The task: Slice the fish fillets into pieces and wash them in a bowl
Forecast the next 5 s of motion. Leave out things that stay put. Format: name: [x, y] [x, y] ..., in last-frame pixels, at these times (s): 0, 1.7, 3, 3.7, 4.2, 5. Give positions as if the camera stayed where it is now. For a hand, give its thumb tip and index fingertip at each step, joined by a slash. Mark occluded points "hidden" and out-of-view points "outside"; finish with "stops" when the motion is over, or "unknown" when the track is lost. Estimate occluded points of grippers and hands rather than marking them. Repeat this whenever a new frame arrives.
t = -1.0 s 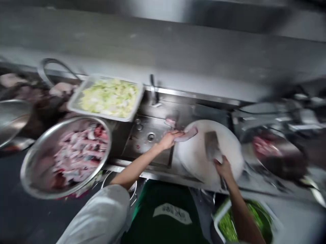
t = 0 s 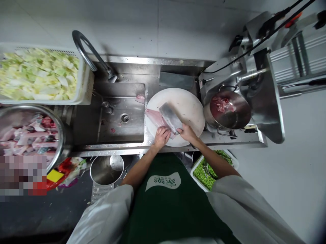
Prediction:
steel cleaver: [171, 119] [173, 115] [193, 118] [183, 111] [180, 113] [173, 113]
long pink fish fillet: [158, 121] [70, 123] [173, 119] [168, 120] stops
left hand: [170, 133]/[171, 132] [75, 124]/[73, 124] [157, 121]/[156, 116] [152, 121]/[151, 119] [157, 122]/[156, 119] [154, 123]/[156, 121]
right hand: [181, 128]/[183, 126] [175, 129]/[177, 127] [192, 135]/[192, 133] [184, 125]/[185, 124] [181, 127]/[182, 124] [175, 125]/[177, 124]

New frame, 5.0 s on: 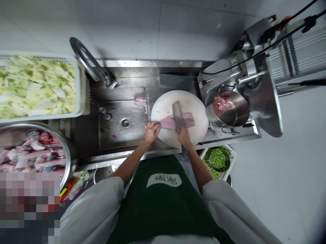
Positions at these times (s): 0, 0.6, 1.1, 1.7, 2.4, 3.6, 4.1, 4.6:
steel cleaver: [178, 116] [186, 107] [172, 132] [171, 118] [163, 127] [201, 130] stops
long pink fish fillet: [173, 122] [182, 120] stops
left hand: [160, 127]/[161, 125] [144, 124]/[145, 123] [164, 126]/[165, 124] [165, 126]/[163, 126] [161, 130]/[162, 129] [69, 140]/[64, 135] [175, 121]/[171, 118] unknown
right hand: [182, 127]/[183, 126] [180, 130]/[183, 129] [176, 145]/[176, 145] [176, 132]/[176, 131] [169, 143]/[168, 141] [201, 141]/[200, 141] stops

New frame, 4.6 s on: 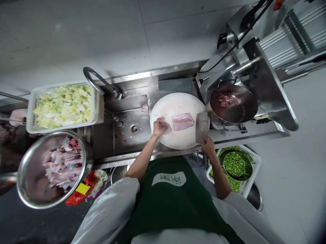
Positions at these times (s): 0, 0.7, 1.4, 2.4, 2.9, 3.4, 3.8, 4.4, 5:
steel cleaver: [202, 127] [178, 129] [167, 123] [163, 113] [166, 111] [217, 130] [194, 134] [176, 127] [180, 124]
right hand: [203, 140]/[203, 140] [184, 142]/[186, 142] [172, 137]/[173, 136] [164, 132]/[167, 130] [170, 124]/[171, 123] [212, 145]/[213, 146] [198, 153]/[198, 152] [184, 141]/[184, 140] [186, 136]/[187, 136]

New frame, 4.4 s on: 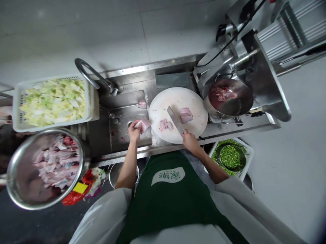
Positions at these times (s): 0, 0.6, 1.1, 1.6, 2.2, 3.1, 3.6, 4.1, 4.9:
steel cleaver: [176, 121] [179, 118] [166, 118] [161, 113] [166, 106] [158, 115] [215, 117] [223, 134] [176, 118]
long pink fish fillet: [185, 115] [185, 115] [185, 115] [185, 115] [185, 115] [185, 115] [185, 115] [173, 117] [149, 121]
left hand: [143, 122]/[140, 121] [162, 123]/[161, 121] [163, 127]/[164, 125] [151, 128]/[153, 128] [146, 129]/[149, 129] [161, 129]/[162, 128] [187, 117]/[189, 109] unknown
right hand: [184, 134]/[184, 133] [186, 130]/[187, 130] [173, 131]/[173, 131] [168, 125]/[169, 126] [168, 127]/[170, 127] [165, 126]/[166, 126] [209, 133]/[210, 135] [217, 148]/[216, 149] [181, 131]/[181, 131]

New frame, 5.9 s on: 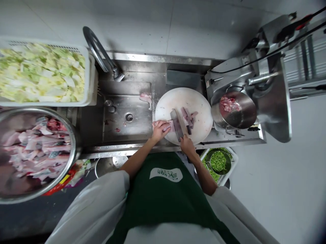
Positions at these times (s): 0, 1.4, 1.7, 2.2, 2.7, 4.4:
steel cleaver: [177, 125] [183, 99] [169, 116] [169, 118] hidden [189, 118]
long pink fish fillet: [170, 126] [167, 126] [166, 130] [166, 129] [164, 128] [186, 113]
left hand: [168, 128]/[168, 126] [155, 126]/[156, 125] [161, 128]/[162, 127] [166, 130]/[167, 128] [162, 129]/[162, 128] [192, 122]/[191, 114]
right hand: [181, 138]/[180, 137] [178, 122]/[183, 118] [170, 131]/[172, 124] [173, 134]/[173, 133] unknown

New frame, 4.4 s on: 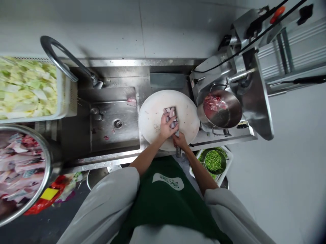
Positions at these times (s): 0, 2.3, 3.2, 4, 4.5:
steel cleaver: [174, 121] [172, 122] [168, 116] [171, 114] [179, 101]
short pale fish fillet: [131, 102] [125, 111] [161, 127] [161, 126] [164, 124]
left hand: [178, 124]/[177, 117] [124, 105]/[125, 107] [154, 134]/[155, 135] [159, 133]/[161, 133] [159, 133]/[161, 134]
right hand: [171, 133]/[175, 135] [166, 133]/[171, 137] [170, 129]/[169, 130] [174, 126]/[175, 126] [179, 114]/[180, 114]

